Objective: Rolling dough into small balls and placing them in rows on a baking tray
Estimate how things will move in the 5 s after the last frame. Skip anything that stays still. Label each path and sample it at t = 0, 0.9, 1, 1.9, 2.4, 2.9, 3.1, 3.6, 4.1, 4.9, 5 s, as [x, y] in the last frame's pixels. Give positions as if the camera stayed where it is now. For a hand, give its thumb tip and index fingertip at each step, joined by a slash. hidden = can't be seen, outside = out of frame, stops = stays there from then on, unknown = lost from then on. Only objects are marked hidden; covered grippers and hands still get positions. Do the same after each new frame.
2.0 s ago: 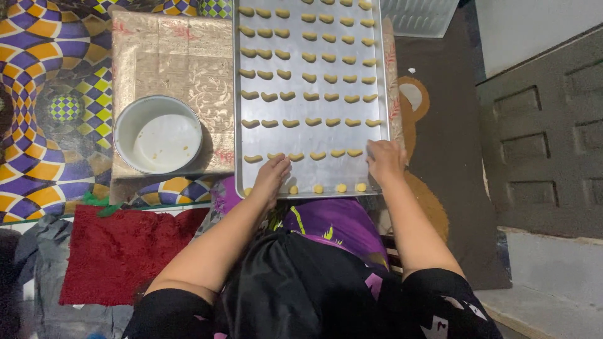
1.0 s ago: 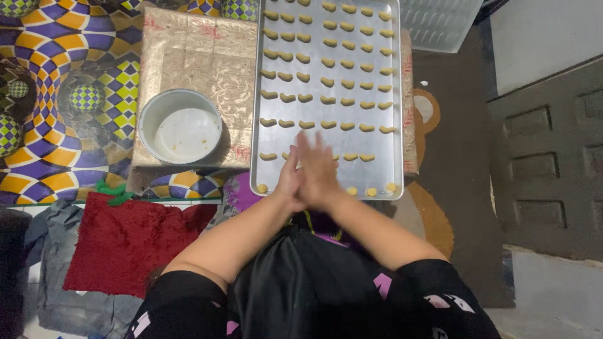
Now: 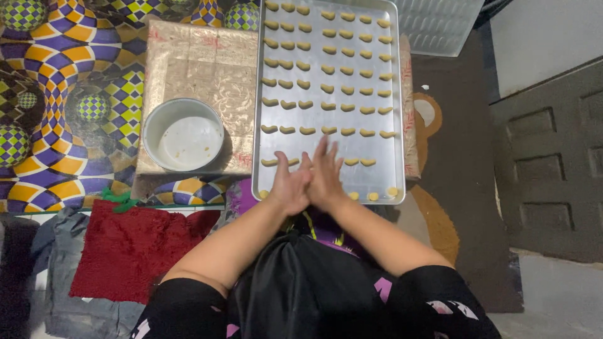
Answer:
yellow dough piece: hidden [311, 189] [311, 188] [311, 180] [358, 169] [388, 162] stops
left hand: [272, 150]/[313, 146] [284, 155]/[319, 147] [280, 149]/[315, 142] [271, 150]/[317, 148] [324, 162]/[315, 157] [283, 163]/[269, 146] [273, 163]/[259, 147] [267, 160]/[263, 148] [268, 154]/[269, 151] [276, 156]/[315, 160] [267, 156]/[305, 154]
right hand: [299, 175]/[311, 148] [298, 184]/[328, 140] [293, 202]/[316, 149] [306, 192]/[313, 173] [321, 189]/[318, 191] [391, 166]/[389, 162] [393, 168]/[386, 162] [323, 190]/[322, 184] [288, 191]/[288, 183] [293, 183]/[304, 133] [284, 202]/[295, 149]

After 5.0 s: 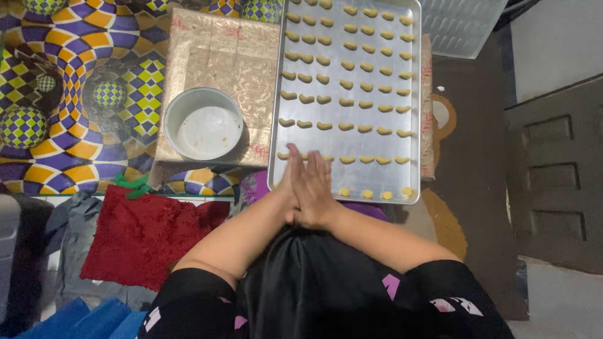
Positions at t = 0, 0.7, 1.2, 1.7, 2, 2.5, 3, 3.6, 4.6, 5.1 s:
left hand: [283, 149]/[319, 148] [289, 149]/[314, 142] [278, 152]/[317, 139] [283, 151]/[315, 140] [281, 154]/[313, 145] [268, 147]/[313, 143] [301, 146]/[298, 138] [281, 164]/[283, 155] [288, 157]/[290, 138] [323, 166]/[324, 156]
right hand: [298, 194]/[311, 143] [291, 207]/[308, 149] [302, 181]/[329, 130] [305, 168]/[331, 136] [302, 153]/[335, 126] [309, 182]/[318, 155] [304, 190]/[301, 188] [303, 182]/[304, 174] [329, 168]/[336, 143] [341, 159]/[342, 152]

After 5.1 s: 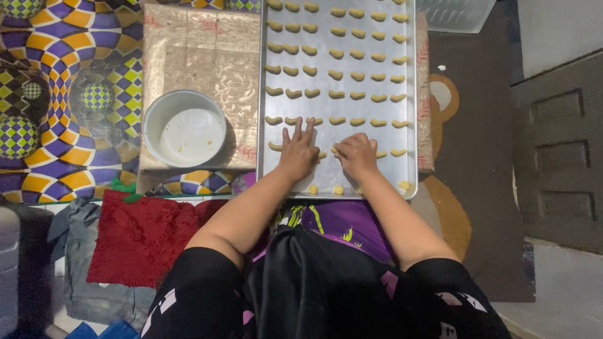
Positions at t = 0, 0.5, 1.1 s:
left hand: [315, 164]/[316, 154] [329, 163]/[329, 140] [363, 160]/[362, 153]
right hand: [334, 155]/[334, 148] [368, 163]/[369, 144] [378, 156]/[379, 150]

